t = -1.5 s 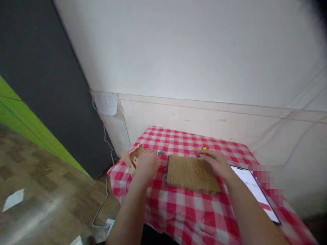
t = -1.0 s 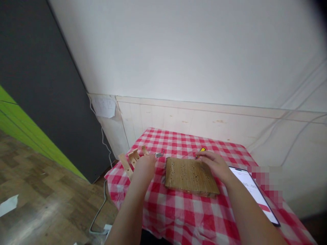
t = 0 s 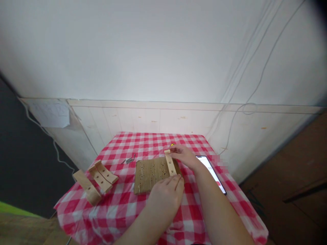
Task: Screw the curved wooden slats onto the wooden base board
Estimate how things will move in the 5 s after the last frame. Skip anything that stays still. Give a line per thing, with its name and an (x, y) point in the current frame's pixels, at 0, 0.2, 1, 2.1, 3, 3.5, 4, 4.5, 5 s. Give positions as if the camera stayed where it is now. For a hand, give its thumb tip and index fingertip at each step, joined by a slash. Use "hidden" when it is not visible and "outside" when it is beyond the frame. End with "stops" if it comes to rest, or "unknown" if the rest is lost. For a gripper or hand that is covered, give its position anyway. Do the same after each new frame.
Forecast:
curved wooden slat: (171, 164) (175, 170) (175, 170) (177, 162) (178, 161) (177, 161) (178, 161) (177, 161) (175, 161)
wooden base board: (156, 174) (156, 174) (158, 173) (161, 164) stops
left hand: (181, 185)/(183, 179) (189, 192)/(185, 182) (158, 201)/(154, 167) (147, 145)/(149, 145) unknown
right hand: (169, 154)/(167, 150) (171, 154)/(170, 151) (171, 155)/(170, 151) (174, 149)/(172, 146) (179, 143)/(174, 142) (187, 138)/(178, 140) (191, 141)/(182, 139) (178, 147)/(175, 142) (174, 150)/(169, 149)

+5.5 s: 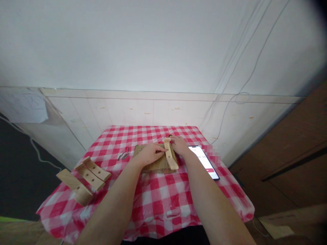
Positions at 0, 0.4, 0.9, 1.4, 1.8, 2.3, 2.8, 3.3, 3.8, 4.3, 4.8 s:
small metal screw: hidden hidden hidden (164, 141) (168, 142) (169, 145) (169, 147) stops
left hand: (163, 153)/(169, 152) (162, 152)/(168, 149) (165, 146)/(166, 141) (167, 144)/(164, 136) (167, 146)/(167, 144) (165, 151)/(169, 151) (168, 151)/(168, 151) (168, 151)/(168, 150) (168, 151)/(168, 151) (170, 153)/(174, 154) (169, 154)/(172, 156)
right hand: (172, 144)/(165, 139) (173, 143)/(167, 138) (178, 138)/(174, 136) (167, 142)/(167, 142) (170, 139)/(170, 143) (170, 144)/(171, 146) (169, 145)/(171, 149) (168, 147)/(168, 150) (168, 147)/(169, 150) (169, 142)/(172, 145) (172, 144)/(168, 140)

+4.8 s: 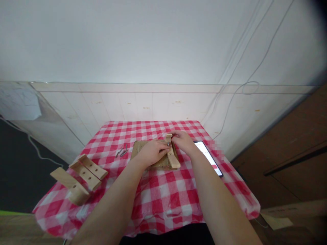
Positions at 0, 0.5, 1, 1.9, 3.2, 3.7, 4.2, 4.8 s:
yellow and black screwdriver: (173, 135) hidden hidden (184, 123) (178, 128) (176, 129) (175, 129) (172, 129)
right hand: (172, 139)/(168, 135) (168, 138)/(167, 136) (174, 139)/(170, 133) (185, 125)/(183, 116) (170, 128)/(178, 138) (169, 130)/(173, 137) (167, 130)/(172, 138) (172, 130)/(171, 115)

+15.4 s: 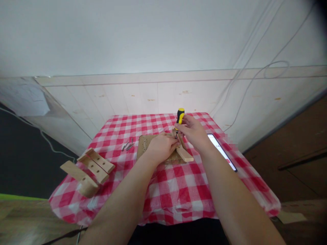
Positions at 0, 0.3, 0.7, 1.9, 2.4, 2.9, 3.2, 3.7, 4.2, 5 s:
right hand: (175, 125)/(176, 122) (174, 127)/(177, 122) (174, 128)/(178, 123) (177, 124)/(179, 121) (177, 122)/(178, 121) (178, 121)/(178, 118) (180, 120)/(178, 120) (178, 124)/(175, 120) (177, 125)/(178, 122) (178, 124)/(182, 125)

